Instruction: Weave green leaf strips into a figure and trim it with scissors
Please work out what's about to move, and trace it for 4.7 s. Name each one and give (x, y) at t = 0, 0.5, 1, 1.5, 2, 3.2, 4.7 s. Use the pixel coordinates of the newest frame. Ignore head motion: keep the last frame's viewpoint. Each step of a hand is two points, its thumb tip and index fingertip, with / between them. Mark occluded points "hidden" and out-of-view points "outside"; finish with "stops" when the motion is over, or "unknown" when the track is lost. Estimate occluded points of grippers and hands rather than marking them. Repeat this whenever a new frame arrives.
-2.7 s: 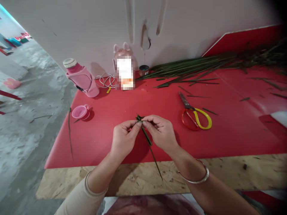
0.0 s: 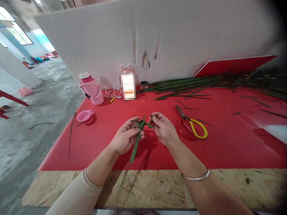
woven green leaf figure: (140, 128) (135, 129) (140, 128) (140, 129) (140, 133) (142, 140) (146, 138)
left hand: (140, 129)/(139, 119) (134, 126)/(138, 116) (143, 130)/(142, 117) (145, 132)/(143, 119) (136, 126)/(142, 122) (140, 126)/(140, 127) (142, 131)/(142, 131)
right hand: (152, 117)/(153, 116) (150, 119)/(149, 119) (150, 120)/(148, 120) (149, 121)/(147, 121) (147, 122)/(145, 122) (143, 128)/(140, 130) (142, 129)/(143, 131)

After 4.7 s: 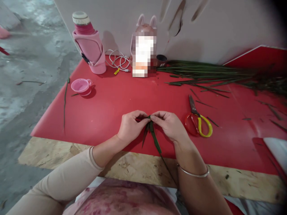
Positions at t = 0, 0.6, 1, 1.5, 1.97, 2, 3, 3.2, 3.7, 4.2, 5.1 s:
woven green leaf figure: (152, 127) (150, 127) (150, 126) (149, 126) (149, 125) (149, 125) (145, 114) (142, 112) (140, 110) (142, 115) (144, 111)
left hand: (149, 119)/(148, 118) (149, 118)/(151, 115) (147, 115)/(149, 113) (150, 116)/(149, 115) (150, 116)/(148, 115) (150, 117)/(148, 114) (140, 104)/(138, 102) (135, 100)/(134, 99) (134, 98)/(133, 100) (139, 104)/(138, 105) (138, 103)/(137, 103)
right hand: (150, 117)/(149, 118) (150, 116)/(149, 117) (151, 114)/(149, 115) (151, 113)/(150, 116) (151, 114)/(150, 115) (151, 114)/(150, 115) (152, 116)/(148, 123) (151, 119)/(147, 122) (152, 131)/(144, 118) (147, 120)/(144, 119) (146, 117)/(148, 115)

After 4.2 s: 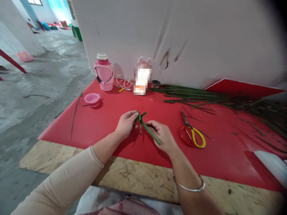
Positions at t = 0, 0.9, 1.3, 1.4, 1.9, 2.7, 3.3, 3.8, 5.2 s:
woven green leaf figure: (143, 123) (144, 119) (147, 119) (148, 119) (150, 119) (147, 120) (150, 125) stops
left hand: (140, 113)/(139, 115) (139, 112)/(138, 113) (142, 114)/(140, 115) (143, 114)/(141, 113) (146, 118)/(147, 111) (142, 121)/(140, 116) (149, 130)/(145, 125) (145, 126)/(143, 123) (146, 130)/(149, 126)
right hand: (147, 127)/(144, 126) (147, 124)/(147, 123) (147, 122)/(150, 125) (148, 122)/(151, 126) (151, 123)/(155, 127) (153, 123)/(150, 121) (154, 126)/(151, 125) (155, 127)/(150, 127) (154, 130)/(150, 130)

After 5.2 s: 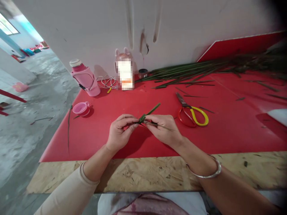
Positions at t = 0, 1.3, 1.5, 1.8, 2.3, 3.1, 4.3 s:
woven green leaf figure: (143, 119) (153, 115) (148, 114) (141, 119) (150, 112) (145, 117) (144, 130)
left hand: (137, 126)/(138, 120) (134, 120)/(136, 123) (133, 118)/(135, 127) (139, 123)/(141, 119) (139, 125)/(141, 119) (140, 127)/(142, 129) (135, 125)/(139, 123)
right hand: (146, 122)/(142, 123) (152, 116)/(160, 123) (150, 116)/(157, 122) (142, 119)/(144, 120) (150, 114)/(148, 113) (146, 120)/(144, 120) (139, 126)/(140, 126)

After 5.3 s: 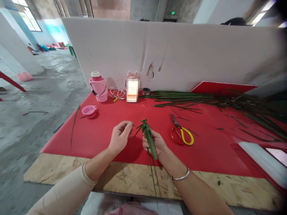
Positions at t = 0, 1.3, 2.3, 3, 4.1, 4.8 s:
woven green leaf figure: (147, 131) (142, 132) (140, 130) (142, 126) (135, 130) (138, 132)
left hand: (132, 124)/(136, 126) (136, 129)/(137, 121) (137, 128)/(139, 131) (139, 130)/(135, 134) (136, 128)/(137, 129) (141, 131)/(138, 136)
right hand: (146, 129)/(144, 133) (140, 132)/(146, 136) (137, 132)/(139, 133) (141, 129)/(144, 131) (137, 134)/(140, 120) (148, 134)/(149, 130)

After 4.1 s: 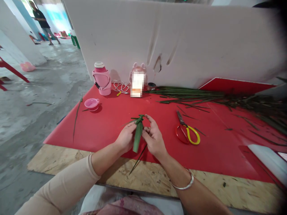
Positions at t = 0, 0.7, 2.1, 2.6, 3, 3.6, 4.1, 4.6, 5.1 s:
woven green leaf figure: (139, 126) (144, 129) (143, 132) (143, 132) (141, 130) (143, 129) (148, 136) (144, 132) (144, 132)
left hand: (141, 124)/(142, 126) (147, 128)/(143, 133) (145, 131)/(144, 136) (143, 129)/(143, 134) (142, 126)/(140, 131) (142, 128)/(143, 133) (145, 137)/(144, 142) (143, 132)/(144, 138) (142, 134)/(145, 138)
right hand: (142, 131)/(146, 117) (155, 132)/(155, 127) (154, 125)/(152, 121) (150, 128)/(148, 128) (152, 123)/(151, 124) (149, 129)/(148, 126) (148, 122)/(146, 125) (147, 130)/(147, 124) (146, 127)/(147, 125)

